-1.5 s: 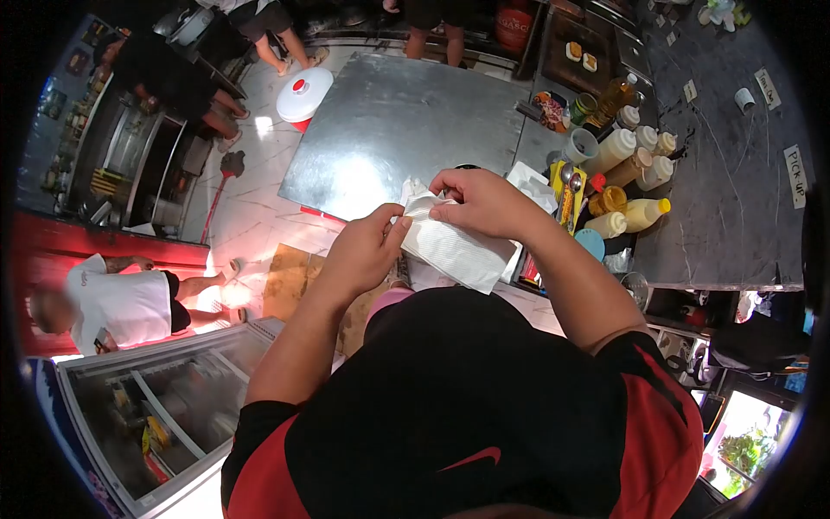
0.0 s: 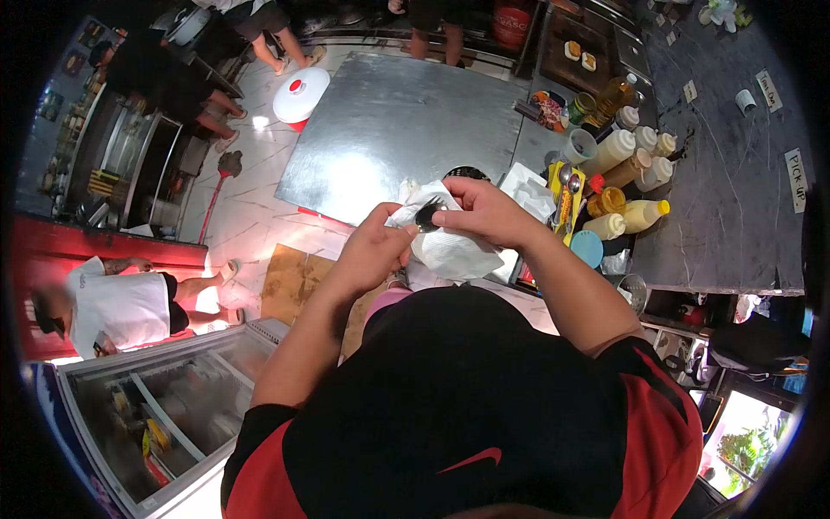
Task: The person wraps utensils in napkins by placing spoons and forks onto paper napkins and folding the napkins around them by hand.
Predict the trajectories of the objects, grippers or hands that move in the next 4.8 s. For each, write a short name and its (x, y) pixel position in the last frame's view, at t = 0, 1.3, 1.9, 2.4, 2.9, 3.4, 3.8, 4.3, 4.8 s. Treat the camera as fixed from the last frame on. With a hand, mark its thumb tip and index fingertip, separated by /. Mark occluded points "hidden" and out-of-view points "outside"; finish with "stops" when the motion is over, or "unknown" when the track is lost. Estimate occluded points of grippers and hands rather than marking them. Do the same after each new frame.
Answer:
white paper napkin: (450, 237) (439, 232) (442, 225) (436, 223) (434, 218) (431, 211) (440, 210) (455, 189) (448, 185)
metal spoon and fork set: (412, 236) (416, 239) (418, 223) (415, 218) (415, 219) (417, 227) (407, 228) hidden hidden
left hand: (414, 230)/(409, 215) (425, 229)/(426, 210) (423, 218)/(424, 206) (417, 218)/(417, 190) (419, 221)/(421, 193) (417, 203)/(427, 186) (430, 194)/(435, 203) (444, 179)/(435, 198) (436, 151)/(441, 143)
right hand: (435, 220)/(429, 211) (436, 199)/(436, 184) (439, 194)/(440, 181) (439, 194)/(440, 187) (433, 195)/(434, 187) (440, 186)/(446, 183) (449, 184)/(451, 177) (453, 172)/(454, 168) (451, 157)/(445, 162)

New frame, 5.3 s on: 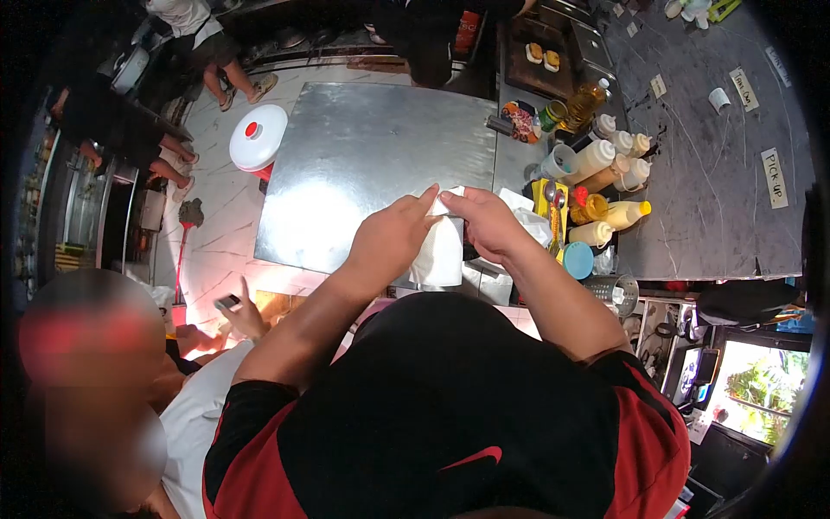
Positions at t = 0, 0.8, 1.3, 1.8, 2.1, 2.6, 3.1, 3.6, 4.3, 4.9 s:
white paper napkin: (440, 244) (463, 265) (452, 243) (450, 239) (445, 235) (440, 225) (444, 214) (437, 213) (431, 205) (440, 208)
metal spoon and fork set: hidden (408, 273) hidden hidden hidden (402, 256) hidden hidden hidden hidden
left hand: (433, 223)/(434, 192) (441, 236)/(443, 257) (435, 222)/(434, 238) (433, 228)/(436, 211) (429, 220)/(428, 216) (431, 217)/(434, 223) (429, 211)/(435, 213) (425, 205)/(427, 210) (421, 207)/(409, 208) (427, 216)/(425, 211)
right hand: (444, 193)/(437, 205) (448, 219)/(447, 227) (445, 216)/(434, 219) (439, 213)/(445, 234) (439, 207)/(439, 217) (438, 215)/(427, 211) (444, 218)/(433, 209) (434, 227)/(434, 223) (431, 196)/(425, 208) (448, 188)/(445, 195)

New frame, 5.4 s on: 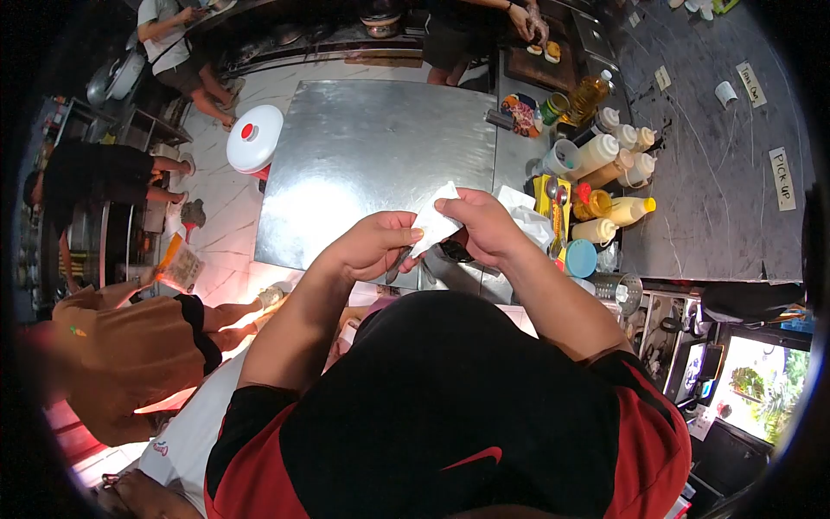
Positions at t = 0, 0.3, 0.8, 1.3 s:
left hand: (422, 230)/(430, 236) (409, 211)/(430, 242) (420, 243)/(427, 264) (422, 240)/(406, 237)
right hand: (438, 203)/(430, 206) (442, 209)/(429, 212) (440, 234)/(436, 241) (434, 218)/(444, 229)

